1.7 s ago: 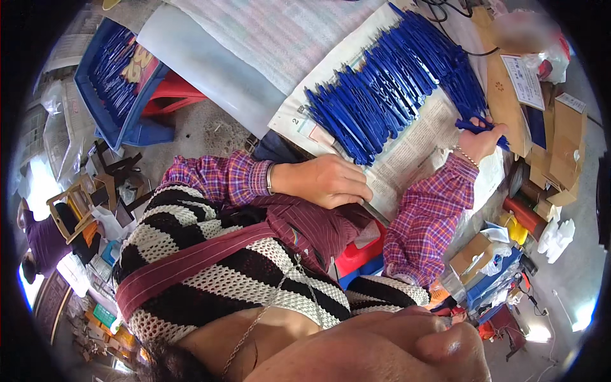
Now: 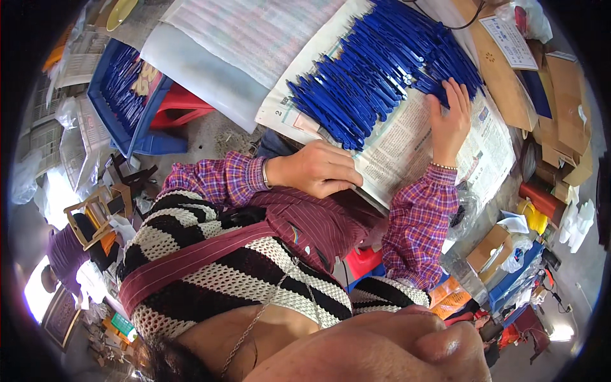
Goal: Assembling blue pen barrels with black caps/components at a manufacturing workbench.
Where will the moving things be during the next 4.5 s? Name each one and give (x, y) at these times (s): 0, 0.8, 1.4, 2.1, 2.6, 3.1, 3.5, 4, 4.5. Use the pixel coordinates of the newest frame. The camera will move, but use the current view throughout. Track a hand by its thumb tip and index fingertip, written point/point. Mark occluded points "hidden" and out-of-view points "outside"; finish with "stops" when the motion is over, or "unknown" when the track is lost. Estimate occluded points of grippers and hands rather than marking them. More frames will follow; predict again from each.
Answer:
left hand: (348, 187)/(356, 184) (376, 182)/(394, 182) (453, 179)/(469, 181) (435, 179)/(444, 183) (435, 180)/(443, 184) (434, 181)/(442, 183) (436, 181)/(442, 184) (438, 184)/(444, 186) (441, 190)/(445, 189)
right hand: (432, 94)/(444, 81) (433, 237)/(441, 221) (426, 210)/(437, 202) (419, 244)/(441, 235) (404, 248)/(426, 240) (400, 247)/(421, 240) (399, 245)/(420, 237) (395, 250)/(415, 248) (382, 266)/(387, 262)

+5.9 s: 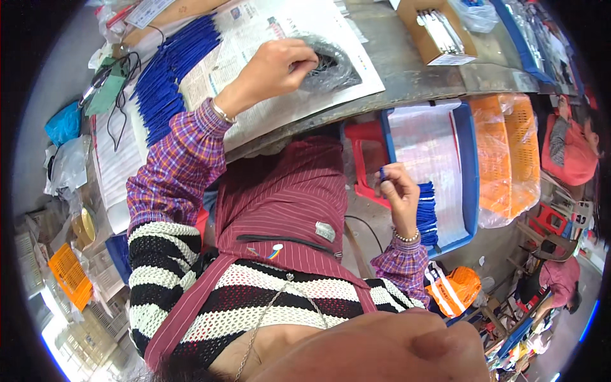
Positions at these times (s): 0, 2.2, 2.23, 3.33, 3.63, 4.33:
handful of blue pen barrels: (383, 176) (357, 153) (355, 152) (350, 161) stops
left hand: (311, 64)/(315, 60) (328, 151)/(336, 147) (328, 149)/(336, 146) (327, 150)/(330, 142) (333, 152)/(339, 141) (335, 148)/(337, 144)
right hand: (381, 183)/(379, 175) (341, 160)/(347, 147) (341, 160)/(347, 147) (345, 166)/(345, 153) (348, 165)/(348, 152) (345, 169)/(347, 157)

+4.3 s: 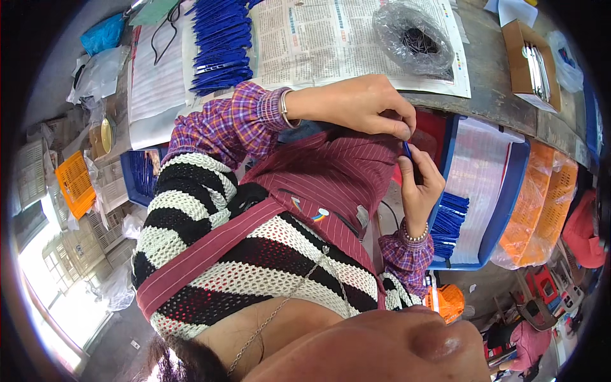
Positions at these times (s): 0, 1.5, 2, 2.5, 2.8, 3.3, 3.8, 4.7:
handful of blue pen barrels: (410, 157) (445, 198) (457, 199) (417, 174) (409, 171) (407, 172) (407, 174) (412, 175)
left hand: (405, 136)/(406, 133) (412, 45)/(418, 42) (418, 63)/(438, 63) (397, 146)/(406, 146) (394, 146)/(405, 146) (392, 148)/(402, 146) (392, 149)/(402, 145) (406, 152)/(413, 146)
right hand: (400, 158)/(407, 147) (441, 198)/(446, 190) (447, 193)/(452, 189) (404, 172)/(414, 166) (398, 170)/(406, 160) (399, 170)/(406, 161) (399, 172)/(406, 161) (402, 175)/(409, 164)

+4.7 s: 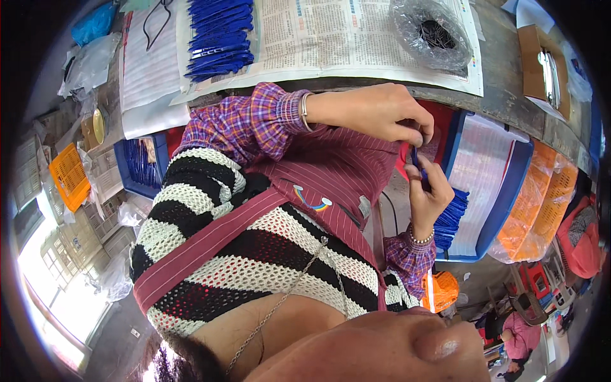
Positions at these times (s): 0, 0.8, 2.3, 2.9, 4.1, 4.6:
handful of blue pen barrels: (420, 167) (452, 197) (442, 177) (424, 167) (448, 180) (453, 202)
left hand: (417, 144)/(424, 138) (419, 31)/(432, 30) (425, 122)/(443, 122) (408, 143)/(416, 139) (409, 120)/(430, 117) (406, 26)/(417, 19)
right hand: (409, 167)/(418, 156) (445, 195)/(453, 185) (423, 163)/(432, 158) (407, 157)/(416, 149) (465, 165)/(450, 167) (446, 196)/(453, 189)

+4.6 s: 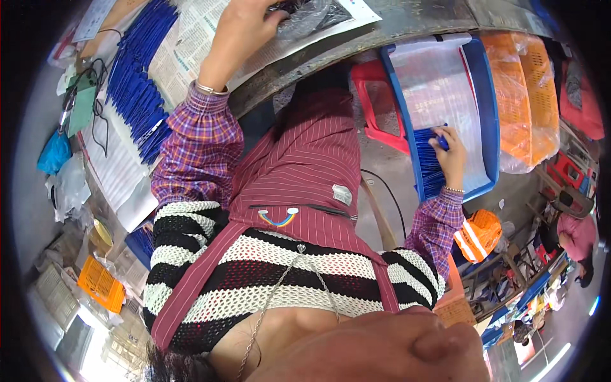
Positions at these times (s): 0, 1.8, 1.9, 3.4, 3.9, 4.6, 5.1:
handful of blue pen barrels: (442, 142) (393, 131) (393, 131) (391, 131) (393, 131) (396, 138) (438, 146)
left hand: (278, 11)/outside (352, 107)/(356, 101) (352, 108)/(356, 101) (347, 109)/(350, 101) (353, 115)/(357, 104) (349, 98)/(357, 90) (289, 11)/outside
right hand: (431, 141)/(435, 130) (363, 125)/(370, 116) (363, 126)/(370, 116) (360, 128)/(367, 120) (361, 129)/(368, 120) (393, 119)/(379, 126) (421, 137)/(426, 130)

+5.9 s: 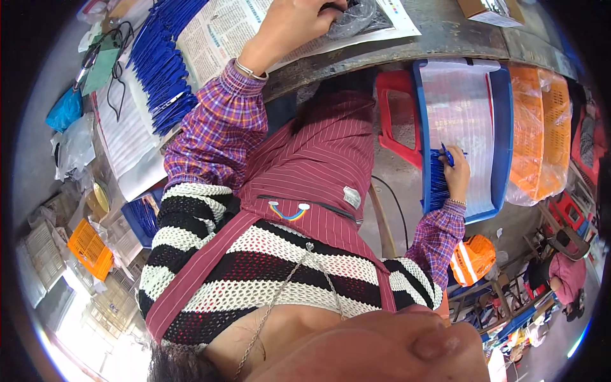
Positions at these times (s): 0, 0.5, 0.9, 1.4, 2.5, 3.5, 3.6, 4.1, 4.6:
handful of blue pen barrels: (449, 157) (457, 157) (425, 148) (419, 148) (417, 151) (416, 151) (416, 151) (415, 151) (408, 151)
left hand: (333, 9)/(340, 5) (335, 8)/(340, 5) (334, 7)/(340, 4) (375, 67)/(384, 59) (379, 113)/(383, 119) (375, 129)/(384, 126) stops
right hand: (441, 157)/(445, 148) (440, 150)/(445, 148) (405, 146)/(412, 138) (395, 146)/(403, 137) (390, 151)/(396, 141) unknown

